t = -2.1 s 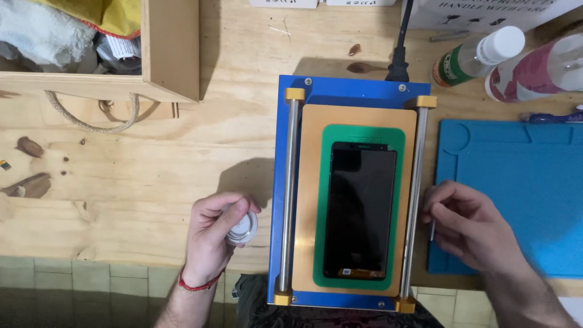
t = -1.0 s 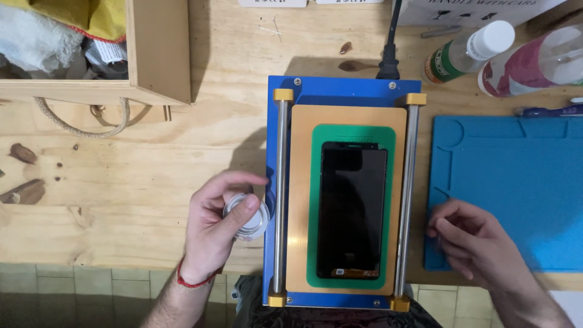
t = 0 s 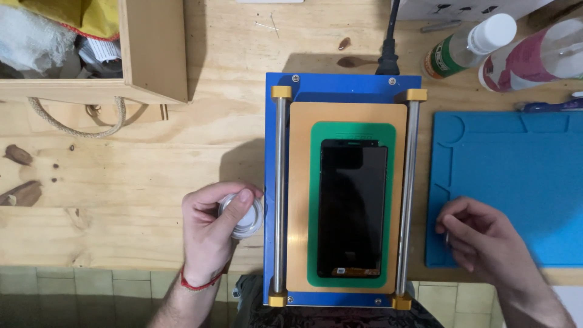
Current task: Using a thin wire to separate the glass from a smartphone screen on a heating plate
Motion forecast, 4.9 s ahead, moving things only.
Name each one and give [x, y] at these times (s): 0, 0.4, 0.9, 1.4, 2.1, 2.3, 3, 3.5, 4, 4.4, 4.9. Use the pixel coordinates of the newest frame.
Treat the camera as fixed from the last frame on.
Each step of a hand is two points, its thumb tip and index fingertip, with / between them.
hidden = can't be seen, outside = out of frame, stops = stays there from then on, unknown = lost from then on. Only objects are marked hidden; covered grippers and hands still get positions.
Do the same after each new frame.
white round wire spool: [242, 216] [242, 223] [237, 233] [228, 244] [213, 254] [213, 251] [225, 234] [234, 229] [246, 227] [251, 223] [251, 222]
thin metal rod: [447, 239] [447, 235] [443, 230] [439, 220] [423, 218] [422, 216] [429, 228] [435, 236] [447, 242] stops
left hand: [249, 194]/[257, 193] [247, 199]/[256, 200] [240, 211]/[249, 210] [231, 222]/[241, 223] [214, 235]/[222, 232] [213, 231]/[222, 226] [228, 217]/[235, 210] [239, 213]/[246, 205] [254, 208]/[262, 204] [257, 199]/[268, 200] [254, 199]/[266, 199]
right hand: [448, 219]/[440, 226] [446, 212]/[440, 219] [441, 207]/[436, 215] [439, 203]/[433, 206] [424, 201]/[419, 203] [428, 201]/[420, 205] [432, 210]/[423, 214] [437, 216]/[430, 221] [447, 225]/[441, 227] stops

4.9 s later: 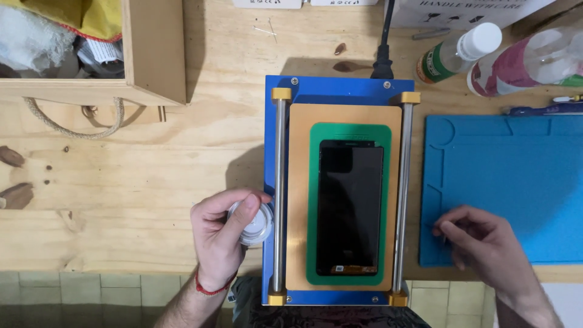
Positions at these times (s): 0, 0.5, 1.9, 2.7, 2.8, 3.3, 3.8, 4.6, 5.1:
white round wire spool: [251, 222] [245, 233] [218, 262] [229, 247] [230, 245] [243, 235] [252, 227] [249, 217] [246, 214]
left hand: [254, 199]/[266, 199] [248, 210]/[260, 212] [217, 243]/[229, 241] [231, 226]/[242, 227] [233, 225]/[244, 226] [250, 215]/[260, 213] [260, 206]/[269, 204] [259, 198]/[269, 203] [255, 194]/[266, 196]
right hand: [443, 225]/[437, 228] [442, 215]/[435, 221] [426, 203]/[419, 206] [429, 212]/[421, 215] [429, 212]/[422, 217] [436, 218]/[429, 226] [445, 227]/[436, 232] [438, 241]/[433, 237] [448, 238]/[442, 235]

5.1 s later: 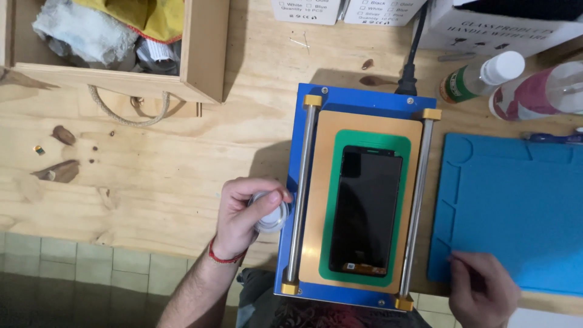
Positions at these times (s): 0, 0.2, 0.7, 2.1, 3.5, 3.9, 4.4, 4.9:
white round wire spool: [269, 211] [267, 213] [270, 211] [234, 226] [238, 228] [247, 227] [262, 218] [269, 217]
left hand: [279, 194]/[288, 196] [278, 195]/[286, 199] [284, 196]/[287, 197] [244, 210]/[251, 215] [244, 208]/[252, 216] [252, 205]/[261, 209] [268, 213]/[266, 197] [274, 202]/[279, 197]
right hand: [458, 257]/[453, 254] [462, 255]/[454, 252] [465, 258]/[460, 258] [467, 223]/[458, 223] [453, 230]/[440, 230] [460, 232]/[451, 238] [466, 241]/[456, 243] [471, 243]/[460, 240]

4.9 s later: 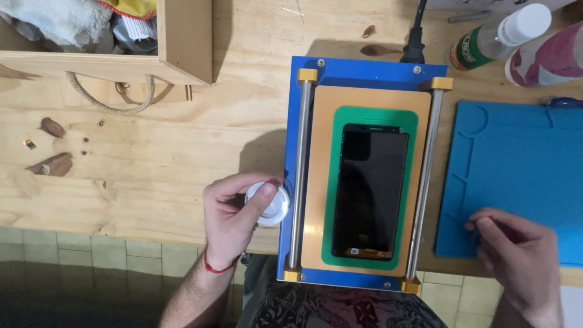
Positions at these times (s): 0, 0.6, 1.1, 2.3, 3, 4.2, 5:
white round wire spool: [268, 203] [260, 213] [243, 228] [228, 234] [239, 224] [269, 213] [252, 227]
left hand: [273, 187]/[278, 182] [266, 194]/[273, 194] [247, 211]/[255, 209] [230, 220]/[237, 215] [244, 209]/[249, 206] [280, 193]/[284, 195] [259, 207]/[265, 211]
right hand: [480, 220]/[469, 216] [477, 214]/[467, 211] [464, 209]/[455, 207] [447, 208]/[438, 209] [461, 217]/[451, 219] [479, 226]/[470, 227] [467, 214]/[457, 219]

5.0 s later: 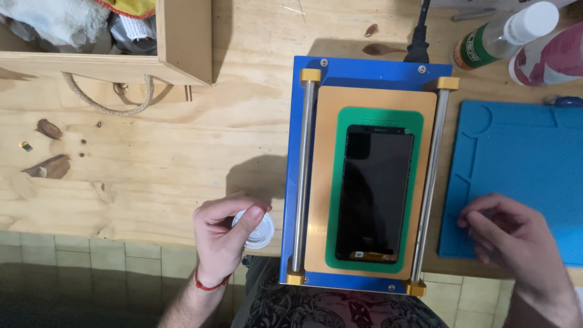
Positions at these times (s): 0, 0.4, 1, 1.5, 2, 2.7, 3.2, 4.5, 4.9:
white round wire spool: [253, 228] [241, 237] [222, 247] [228, 243] [241, 233] [259, 226] [273, 220] [240, 239] [231, 247]
thin metal rod: hidden hidden [449, 223] [447, 233] [452, 241] [459, 254] [471, 265] [459, 234] [451, 237]
left hand: [261, 208]/[267, 211] [248, 219]/[255, 222] [228, 229]/[234, 230] [233, 223]/[240, 227] [247, 214]/[253, 215] [269, 206]/[273, 207] [286, 202]/[292, 202] [249, 221]/[255, 223] [238, 229]/[246, 231]
right hand: [470, 213]/[460, 218] [463, 207]/[453, 210] [451, 206]/[444, 208] [452, 214]/[443, 217] [455, 222]/[446, 224] [462, 235]/[454, 239] [472, 246]/[464, 253] [472, 214]/[459, 218] [458, 214]/[446, 228]

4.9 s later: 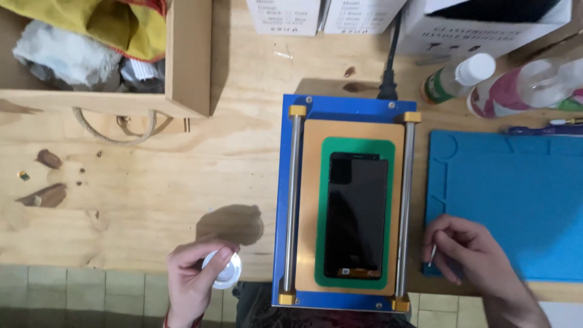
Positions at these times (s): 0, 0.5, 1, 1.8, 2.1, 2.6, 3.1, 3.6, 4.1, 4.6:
white round wire spool: [222, 269] [210, 274] [222, 262] [231, 243] [250, 230] [259, 229] [257, 238] [249, 246] [227, 253] [216, 260]
thin metal rod: [432, 254] [426, 244] hidden hidden hidden hidden hidden hidden hidden hidden
left hand: [229, 250]/[237, 252] [217, 256]/[225, 259] [231, 243]/[238, 246] [230, 228]/[238, 220] [250, 222]/[236, 218] [263, 228]/[259, 214] [263, 231]/[259, 229] [253, 239]/[249, 233] [231, 246]/[229, 244] [218, 252]/[215, 251]
right hand: [436, 232]/[427, 246] [429, 225]/[419, 240] [429, 227]/[421, 247] [448, 247]/[439, 264] [452, 250]/[442, 265] [460, 253]/[447, 267] [462, 249]/[452, 264] [455, 238]/[447, 259] [443, 234]/[434, 252] [434, 226]/[430, 232]

